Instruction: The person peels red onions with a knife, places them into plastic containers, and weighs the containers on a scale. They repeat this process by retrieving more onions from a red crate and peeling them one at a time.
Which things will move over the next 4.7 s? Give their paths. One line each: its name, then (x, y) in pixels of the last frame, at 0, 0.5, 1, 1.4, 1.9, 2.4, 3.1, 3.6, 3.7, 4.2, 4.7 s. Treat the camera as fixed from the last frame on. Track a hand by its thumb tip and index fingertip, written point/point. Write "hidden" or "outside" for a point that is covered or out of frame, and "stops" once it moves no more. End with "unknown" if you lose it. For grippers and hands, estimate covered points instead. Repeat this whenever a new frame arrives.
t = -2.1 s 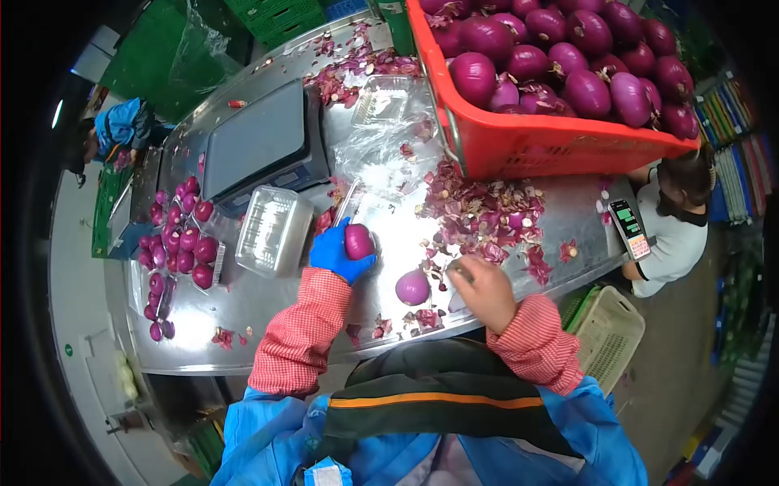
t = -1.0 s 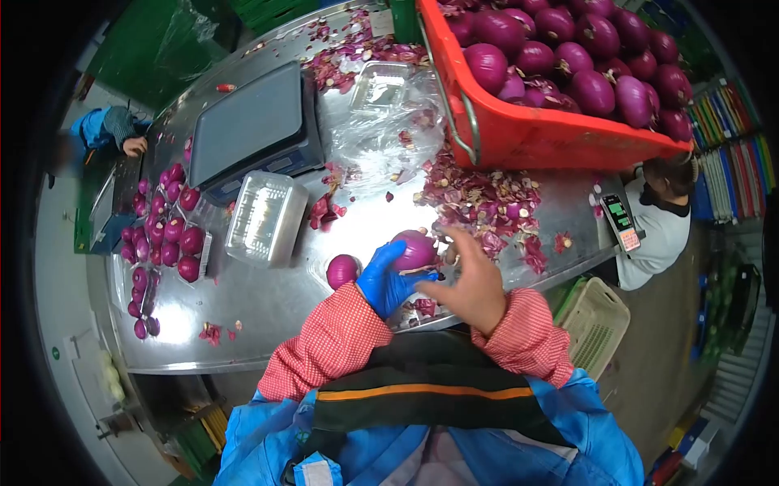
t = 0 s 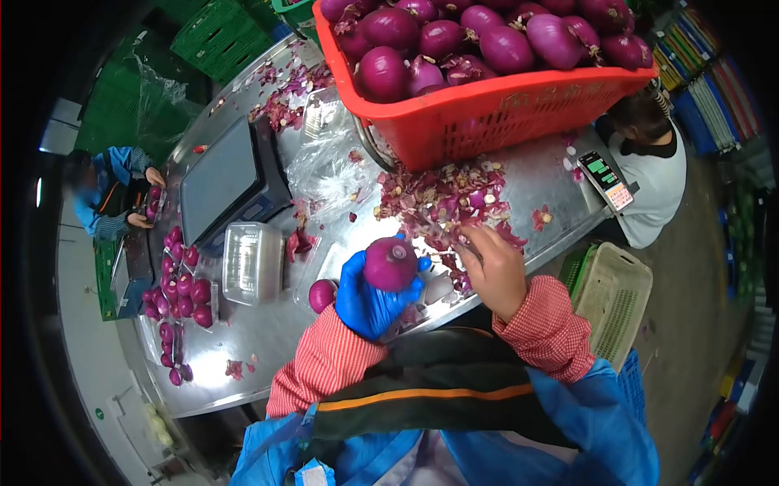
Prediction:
curved knife: (455, 239) (452, 231) (404, 276) (427, 264) (419, 309) (446, 253) (496, 239) (464, 188) (428, 237) (410, 255) (437, 234)
small purple onion: (391, 264) (410, 256) (394, 279) (392, 283) (343, 274) stops
red onion: hidden hidden hidden hidden hidden hidden outside (387, 202) (380, 230) (381, 272) (405, 265)
left hand: (356, 249)/(403, 241) (422, 285)/(387, 225) (397, 301)/(394, 249) (390, 302)/(396, 253) (345, 282)/(337, 252) (439, 16)/outside (444, 1)/outside (402, 228)/(377, 155) (401, 265)/(371, 187) (409, 304)/(372, 228) (428, 297)/(394, 229)
right hand: (462, 250)/(462, 229) (430, 257)/(421, 242) (436, 269)/(421, 248) (406, 284)/(413, 244) (427, 324)/(434, 312) (451, 277)/(448, 272) (489, 250)/(489, 253) (475, 218)/(470, 206) (452, 241)/(443, 219) (445, 246)/(434, 225) (437, 259)/(438, 228)

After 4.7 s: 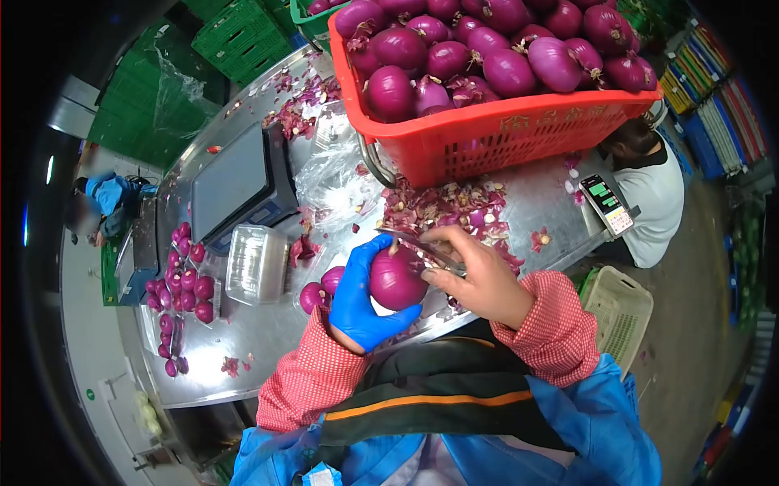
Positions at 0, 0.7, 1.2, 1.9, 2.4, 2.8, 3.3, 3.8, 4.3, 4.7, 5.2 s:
curved knife: (428, 249) (449, 228) (408, 265) (407, 255) (360, 259) (332, 261) (321, 308) (245, 312) (248, 335) (329, 327) (412, 288)
small dark red onion: (314, 296) (314, 296) (314, 296) (314, 296) (317, 306) (317, 317) (306, 343) (232, 364) hidden hidden hidden
small purple onion: (335, 281) (335, 281) (335, 281) (335, 281) (337, 280) (339, 279) (325, 314) (224, 340) hidden hidden hidden
red onion: (397, 277) (409, 256) (402, 273) (404, 285) (317, 284) (313, 287) (299, 317) (218, 357) hidden hidden hidden
clear plastic tray: (325, 286) (325, 286) (325, 286) (325, 286) (323, 293) (323, 298) (309, 327) (229, 355) hidden hidden hidden
clear plastic tray: hidden hidden hidden hidden hidden hidden (262, 256) (256, 257) (284, 294) (332, 286) (355, 281)
left hand: (417, 308)/(389, 242) (416, 289)/(395, 229) (412, 304)/(395, 242) (373, 292)/(388, 284) (343, 329)/(335, 305) (313, 331)/(302, 313) (278, 326)/(280, 323) (216, 376)/(212, 380) (183, 329)/(174, 320) (251, 178)/(247, 135) (427, 59)/(386, 29)
right hand: (426, 273)/(431, 243) (431, 259)/(421, 252) (443, 257)/(430, 239) (407, 302)/(395, 255) (320, 303)/(306, 267) (329, 272)/(322, 252) (330, 316)/(332, 306) (256, 304)/(255, 298) (264, 313)/(263, 312) (346, 323)/(346, 302) (429, 287)/(435, 271)

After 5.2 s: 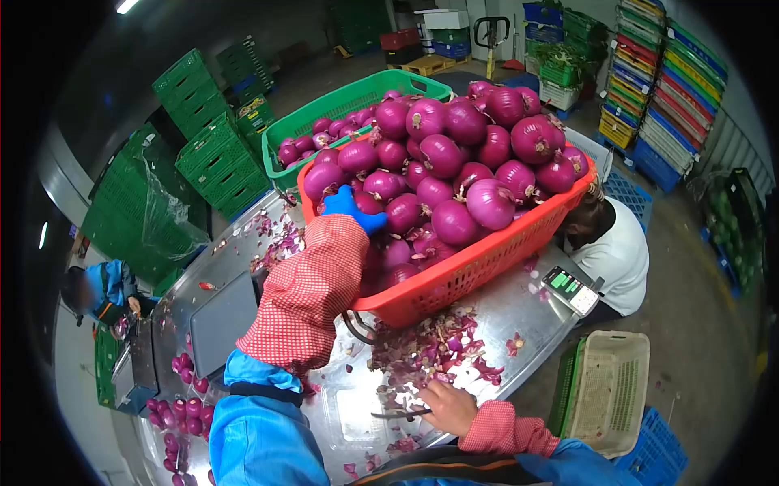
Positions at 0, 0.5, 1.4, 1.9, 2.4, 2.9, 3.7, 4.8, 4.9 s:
curved knife: (407, 414) (426, 365) (430, 379) (413, 366) (401, 414) (395, 402) (434, 383) (392, 408) (397, 409)
red onion: (364, 205) (364, 362) (362, 414) (381, 399) (392, 422) (381, 415) (343, 429) stops
large red onion: (356, 257) (356, 257) (356, 257) (356, 257) (356, 257) (356, 257) (366, 257) (371, 410) (376, 416)
left hand: (386, 220)/(348, 191) (373, 392)/(369, 316) (384, 432)/(364, 381) (400, 420)/(368, 369) (399, 440)/(396, 394) (401, 433)/(379, 390) (363, 284)/(358, 233) (387, 445)/(357, 374) (389, 451)/(364, 381)
right hand: (421, 411)/(423, 398) (441, 362)/(427, 345) (440, 383)/(434, 360) (411, 384)/(413, 405) (423, 392)/(408, 385) (412, 400)/(404, 387) (441, 388)/(438, 379) (424, 400)/(416, 391) (427, 397)/(420, 389)

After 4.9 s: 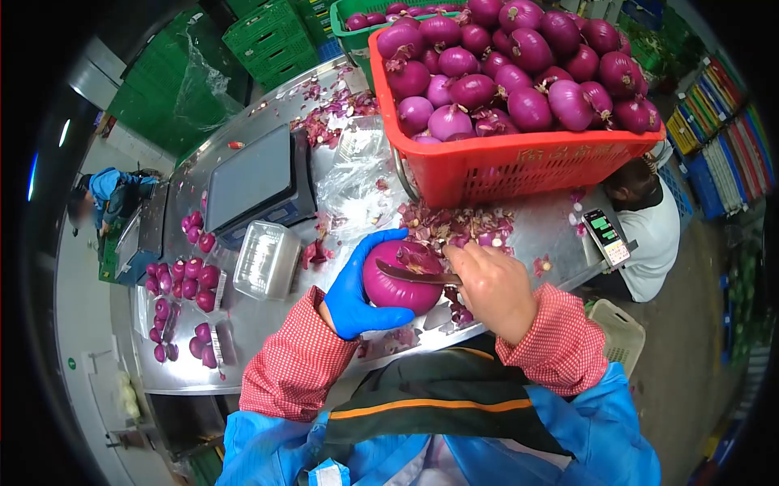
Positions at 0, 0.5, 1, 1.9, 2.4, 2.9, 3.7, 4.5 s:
curved knife: (426, 277) (481, 263) (461, 255) (468, 259) (414, 254) (378, 252) (256, 290) (250, 274)
red onion: (349, 298) (349, 298) (349, 298) (349, 298) (345, 298) (352, 319) (207, 313) (207, 313)
large red onion: (403, 277) (403, 290) (418, 277) (420, 296) (392, 284) (357, 283) (214, 296) (214, 296)
clear plastic tray: (355, 287) (355, 287) (355, 287) (355, 287) (355, 287) (352, 301) (214, 305) (214, 305)
left hand: (409, 321)/(400, 233) (397, 330)/(403, 257) (424, 307)/(401, 235) (420, 319)/(420, 258) (355, 307)/(333, 276) (330, 311)/(325, 297) (222, 326)/(217, 314) (202, 302)/(194, 288)
right hand: (463, 272)/(459, 259) (492, 264)/(488, 235) (454, 267)/(441, 289) (454, 282)/(455, 249) (397, 297)/(404, 253) (384, 271)/(386, 254) (268, 274)/(258, 269) (266, 263)/(263, 260)

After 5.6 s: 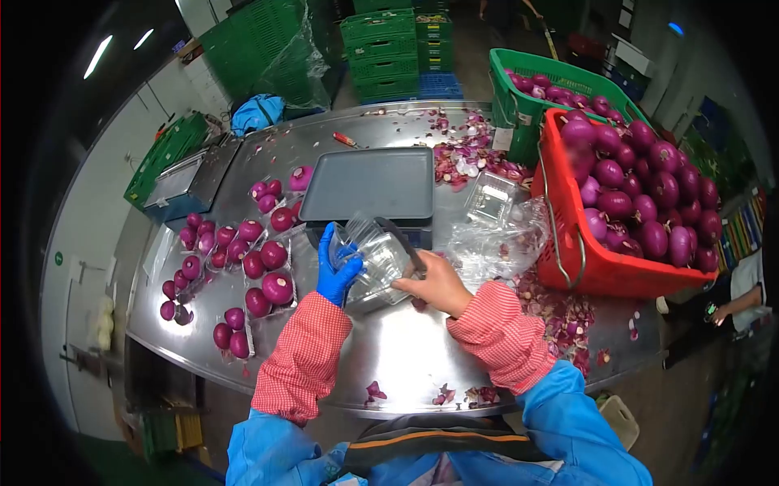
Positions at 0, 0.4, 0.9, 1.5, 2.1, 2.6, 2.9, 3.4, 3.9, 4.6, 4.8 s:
curved knife: (405, 245) (444, 352) (478, 366) (526, 358) (625, 319) (575, 337) (593, 335) (576, 353) (583, 345) (577, 395) (623, 339)
purple onion: hidden hidden (608, 138) (597, 138) (624, 290) (562, 339) (568, 334) (586, 356) (583, 352) (583, 349) (577, 340)
clear plastic tray: (363, 249) (324, 252) hidden hidden hidden hidden hidden hidden hidden hidden hidden
left hand: (358, 260)/(329, 226) (328, 285)/(311, 255) (540, 165)/(545, 118) (580, 151)/(575, 114) (594, 319)/(602, 256) (556, 345)/(538, 303) (566, 353)/(543, 297) (582, 376)/(569, 322) (581, 374)/(567, 316) (575, 374)/(583, 321) (572, 365)/(573, 309)
right hand: (397, 280)/(408, 273) (471, 356)/(471, 349) (493, 372)/(502, 358) (539, 382)/(539, 358) (630, 325)/(600, 307) (569, 351)/(568, 330) (598, 349)/(595, 336) (594, 353)/(599, 332) (594, 351)/(602, 328) (584, 394)/(589, 394) (604, 354)/(601, 355)

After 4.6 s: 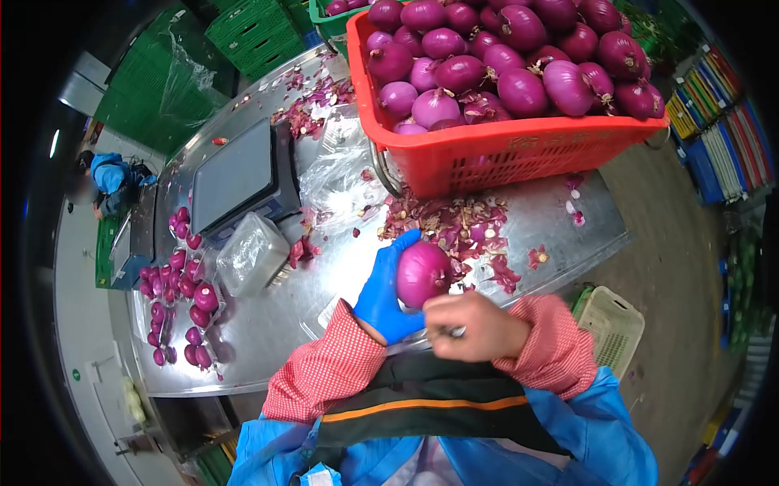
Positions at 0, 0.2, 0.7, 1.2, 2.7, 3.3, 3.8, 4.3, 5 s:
curved knife: (420, 339) (494, 245) (457, 260) (424, 272) (434, 270) (476, 265) (501, 231) (416, 252) (429, 258)
purple onion: (421, 273) (412, 263) (416, 255) (416, 272) (330, 304) stops
large red onion: (389, 63) (389, 63) (389, 63) (389, 63) (389, 63) (398, 66) (412, 71) (394, 259) (402, 259)
left hand: (435, 306)/(412, 236) (426, 294)/(401, 224) (412, 267)/(405, 225) (429, 298)/(412, 240) (392, 81)/(390, 30) (402, 76)/(398, 41) (401, 69)/(415, 48) (373, 273)/(402, 217) (429, 292)/(384, 214)
right hand: (433, 336)/(442, 335) (461, 274)/(464, 274) (442, 280)/(444, 244) (461, 270)/(456, 255) (447, 280)/(445, 272) (475, 273)/(475, 269) (497, 244)/(495, 239) (456, 243)/(448, 218) (459, 262)/(454, 238)

